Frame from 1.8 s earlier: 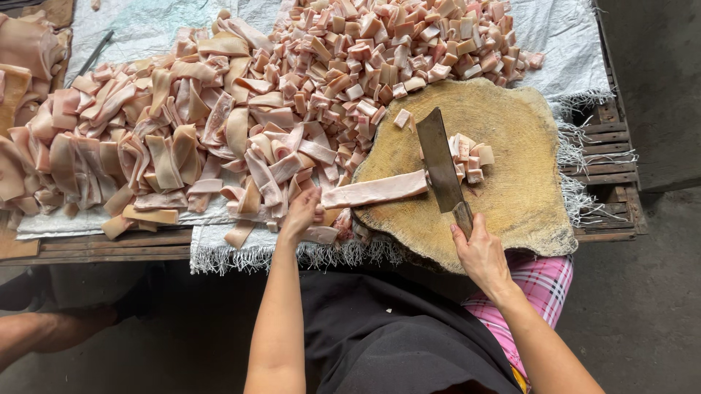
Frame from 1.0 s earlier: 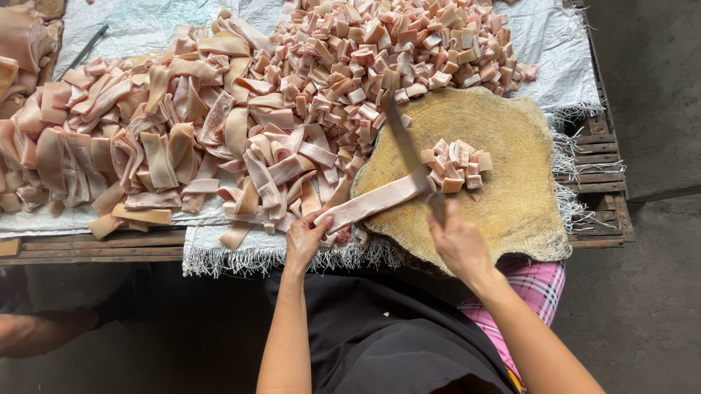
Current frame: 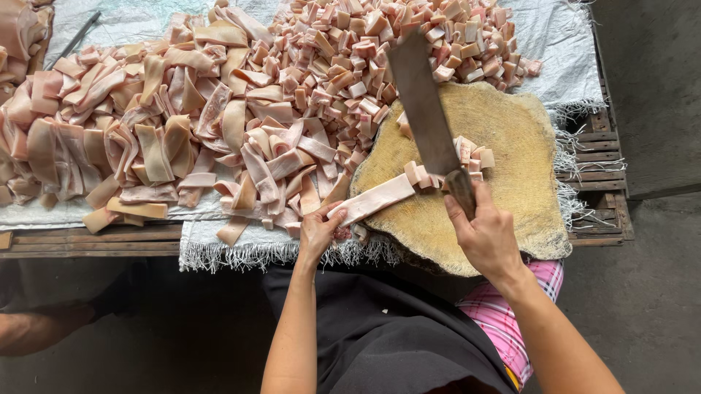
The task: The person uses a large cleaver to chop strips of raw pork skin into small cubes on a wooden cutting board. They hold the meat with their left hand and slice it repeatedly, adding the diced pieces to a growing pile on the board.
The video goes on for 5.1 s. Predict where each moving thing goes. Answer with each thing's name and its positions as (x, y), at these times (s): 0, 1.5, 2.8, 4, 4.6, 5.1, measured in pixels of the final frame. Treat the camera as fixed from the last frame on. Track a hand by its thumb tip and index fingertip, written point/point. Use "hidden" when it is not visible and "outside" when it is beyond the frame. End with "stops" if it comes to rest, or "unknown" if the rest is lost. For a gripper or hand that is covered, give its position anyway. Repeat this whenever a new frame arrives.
large cleaver: (428, 120) (403, 173) (386, 176) (435, 119) (420, 128) (393, 169)
long pale pork skin strip: (370, 201) (371, 203) (369, 200) (394, 192) (393, 190) (386, 193)
left hand: (344, 213)/(341, 204) (359, 210)/(355, 200) (358, 202)/(356, 197) (384, 191)/(379, 189) (383, 186)/(380, 181) (387, 191)/(386, 187)
right hand: (451, 204)/(461, 202) (426, 222)/(438, 227) (413, 226)/(427, 220) (455, 206)/(466, 203) (441, 211)/(454, 209) (417, 222)/(432, 217)

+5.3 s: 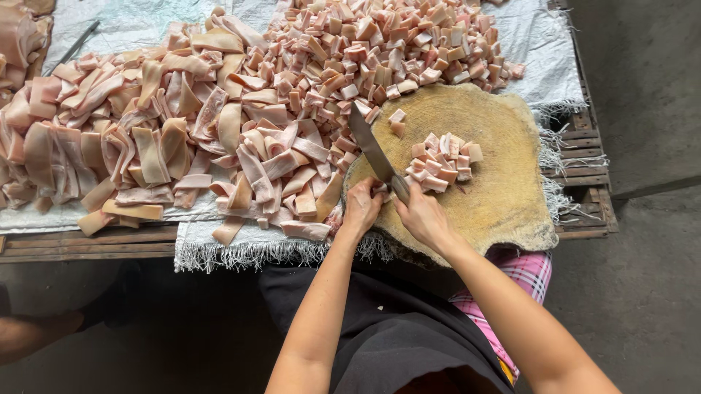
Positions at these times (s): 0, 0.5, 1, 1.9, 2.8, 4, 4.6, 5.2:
large cleaver: (376, 151) hidden hidden (400, 184) (423, 145) (432, 142) (412, 150) (414, 158)
long pale pork skin strip: (380, 190) (374, 187) (351, 175) hidden hidden hidden hidden hidden
pink pork skin strip: hidden hidden hidden hidden (305, 154) (370, 186) (369, 189) (367, 192)
left hand: (382, 193)/(379, 185) (382, 189)/(377, 184) (353, 177)/(347, 171) (331, 177)/(317, 165) (313, 156)/(314, 157) (341, 199)/(339, 197) stops
right hand: (397, 200)/(411, 193) (347, 153)/(360, 145) (385, 125)/(406, 109) (431, 239)/(440, 230) (438, 191)/(454, 187) (453, 205)/(463, 197) (435, 197)/(446, 193) (442, 209)/(452, 211)

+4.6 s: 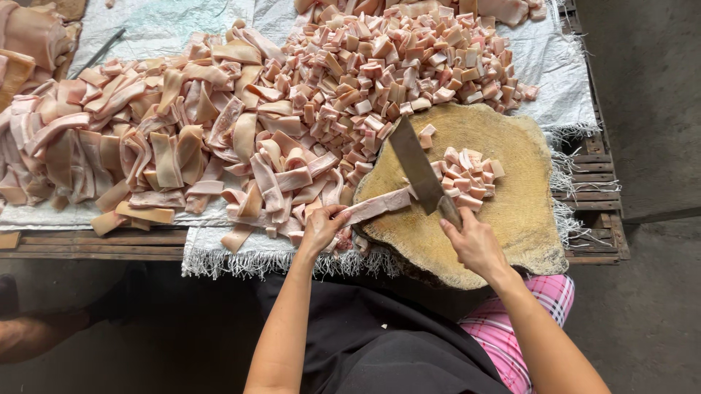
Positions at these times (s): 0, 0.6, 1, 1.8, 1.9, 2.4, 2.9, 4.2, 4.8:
large cleaver: (421, 171) (422, 178) (464, 118) (450, 130) (413, 176) (446, 129) (443, 137) (407, 160) (412, 174)
pink pork skin strip: (376, 206) (374, 208) (386, 207) stops
left hand: (348, 213)/(346, 210) (347, 213)/(349, 212) (362, 213)/(360, 210) (361, 210)/(359, 211) (365, 212)/(360, 211) (365, 213)/(362, 210) (369, 210)/(365, 207) (375, 200)/(374, 195) (317, 210)/(316, 202)
right hand: (442, 218)/(453, 214) (447, 230)/(458, 232) (465, 210)/(472, 205) (454, 216)/(465, 214) (432, 225)/(448, 219) (452, 220)/(464, 218) (455, 220)/(464, 226) (425, 235)/(439, 234) (437, 239)/(447, 233)

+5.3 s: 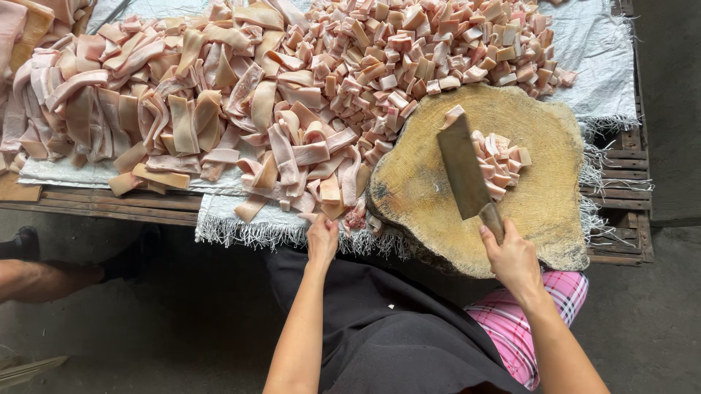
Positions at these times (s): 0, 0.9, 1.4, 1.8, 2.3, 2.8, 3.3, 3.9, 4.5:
large cleaver: (467, 172) (466, 172) (464, 129) (450, 155) (437, 170) (424, 172) (415, 174) (418, 173) (470, 174)
short pink pork skin strip: (314, 219) (435, 186) (426, 185) (419, 186) (414, 190) (416, 187) (412, 192) (411, 198) hidden
left hand: (337, 219)/(330, 221) (403, 183)/(396, 170) (399, 189)/(392, 184) (400, 190)/(393, 186) (402, 189)/(397, 188) (402, 189)/(400, 188) (400, 185)/(397, 179) (333, 186)/(331, 179) (350, 167)/(350, 156)
right hand: (481, 228)/(495, 231) (475, 235)/(491, 238) (467, 222)/(479, 216) (469, 219)/(477, 214) (459, 229)/(468, 224) (445, 230)/(457, 228) (437, 230)/(452, 226) (445, 243)/(452, 239) (484, 231)/(501, 233)

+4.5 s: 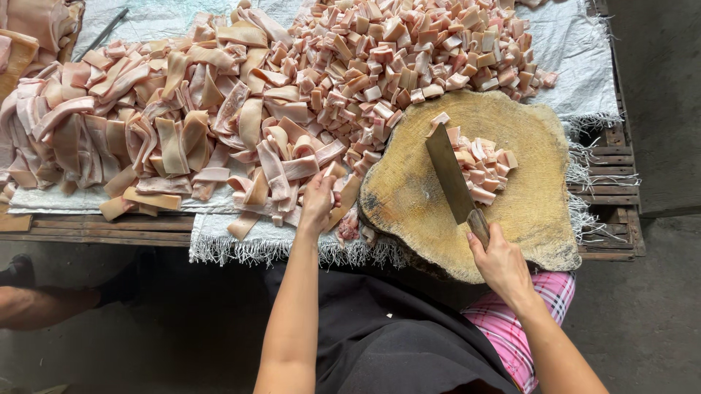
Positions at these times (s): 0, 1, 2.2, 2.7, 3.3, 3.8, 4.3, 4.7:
large cleaver: (452, 178) (420, 178) (415, 182) (404, 189) (398, 192) (414, 166) (447, 183) (447, 182)
narrow pink pork skin strip: (332, 175) (387, 206) (387, 209) (391, 207) (393, 206) (394, 204) hidden hidden
left hand: (336, 178)/(336, 167) (364, 213)/(360, 210) (376, 210)/(371, 208) (384, 204)/(380, 201) (388, 203)/(386, 199) (322, 204)/(323, 194) (339, 212)/(326, 201) (339, 213)/(328, 202)
right hand: (470, 234)/(487, 235) (442, 234)/(455, 232) (441, 235)/(451, 235) (430, 242)/(443, 239) (422, 242)/(438, 236) (438, 242)/(446, 238) (469, 239)/(483, 238) (467, 239)/(485, 238)

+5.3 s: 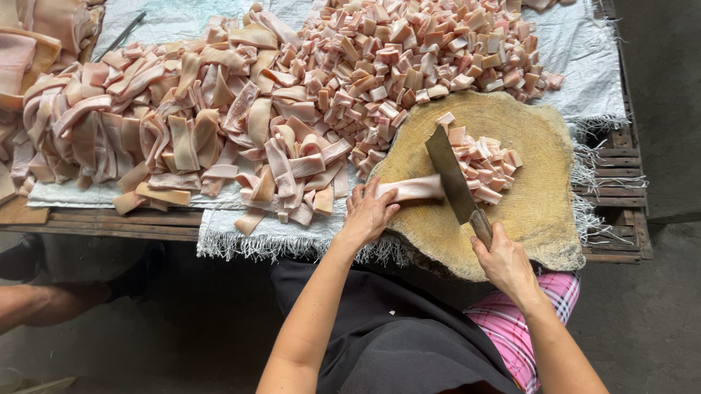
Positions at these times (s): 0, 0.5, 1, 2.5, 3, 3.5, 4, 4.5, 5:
large cleaver: (453, 180) (454, 180) (450, 127) (420, 176) (407, 179) (450, 106) (420, 139) (435, 139) (411, 178)
tan-backed pork skin strip: (409, 189) (415, 188) (395, 192) (388, 196) (390, 199) (409, 189) (398, 197) (401, 195) (397, 199)
left hand: (396, 209)/(394, 191) (401, 195)/(382, 187) (375, 203)/(367, 194) (381, 202)/(375, 200) (385, 199)/(380, 198) (415, 207)/(392, 184) (394, 218)/(385, 195) (405, 212)/(388, 184) (392, 199)/(386, 197)
right hand: (473, 236)/(489, 236) (468, 235)/(485, 238) (460, 219)/(471, 212) (439, 228)/(449, 230) (429, 233)/(442, 229) (466, 207)/(475, 203) (442, 224)/(450, 220) (457, 218)/(466, 210) (438, 231)/(448, 231)

